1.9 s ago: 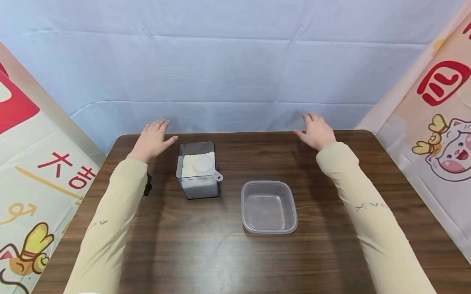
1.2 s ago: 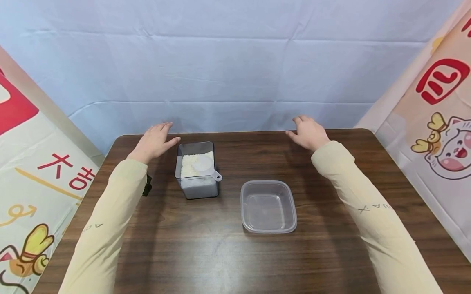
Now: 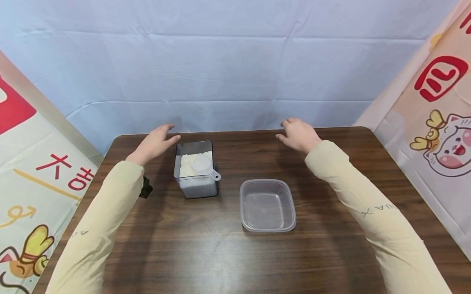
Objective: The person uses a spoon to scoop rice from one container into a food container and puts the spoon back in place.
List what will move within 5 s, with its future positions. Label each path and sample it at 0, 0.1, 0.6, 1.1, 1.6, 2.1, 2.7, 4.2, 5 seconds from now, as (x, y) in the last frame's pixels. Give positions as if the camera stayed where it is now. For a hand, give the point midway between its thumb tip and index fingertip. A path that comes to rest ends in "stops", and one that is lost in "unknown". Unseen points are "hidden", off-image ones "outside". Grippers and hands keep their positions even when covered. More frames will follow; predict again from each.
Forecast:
left hand: (182, 130) (183, 130) (184, 133) (185, 135) (185, 138) (184, 139) (183, 144) (181, 148) (182, 149)
right hand: (285, 131) (285, 131) (282, 132) (279, 134) (277, 136) (276, 137) (273, 138) (265, 140) (257, 142)

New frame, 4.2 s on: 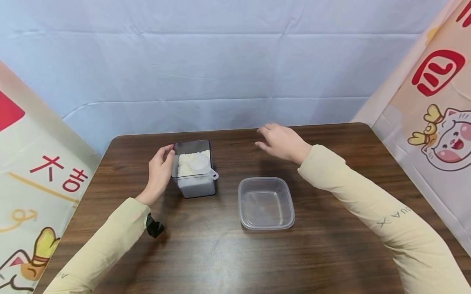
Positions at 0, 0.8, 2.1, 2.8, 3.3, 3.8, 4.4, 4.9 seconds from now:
right hand: (263, 139) (254, 140) (241, 142) (235, 143) (231, 145) (228, 146) (226, 149) (224, 154)

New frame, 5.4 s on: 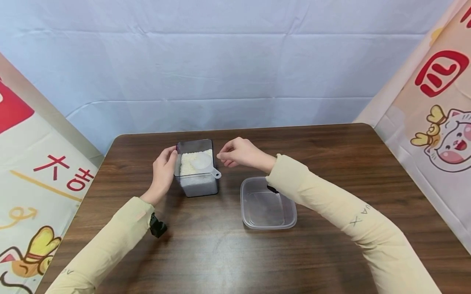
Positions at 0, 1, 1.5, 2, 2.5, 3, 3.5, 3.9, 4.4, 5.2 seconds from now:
right hand: (224, 157) (219, 165) (218, 170) (218, 172) (218, 172) (219, 171) (223, 171) (228, 169) (224, 169) (220, 167)

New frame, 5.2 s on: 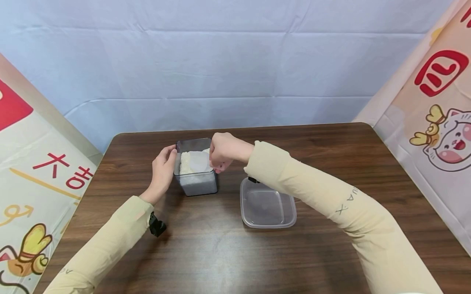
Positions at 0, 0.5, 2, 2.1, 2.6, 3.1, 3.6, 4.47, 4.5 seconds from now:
translucent plastic scoop: (201, 163) (202, 157) (208, 155) (208, 155) (208, 158) (207, 160) stops
right hand: (220, 165) (221, 156) (220, 153) (220, 153) (219, 153) (217, 154) (214, 154) (212, 157) (212, 157)

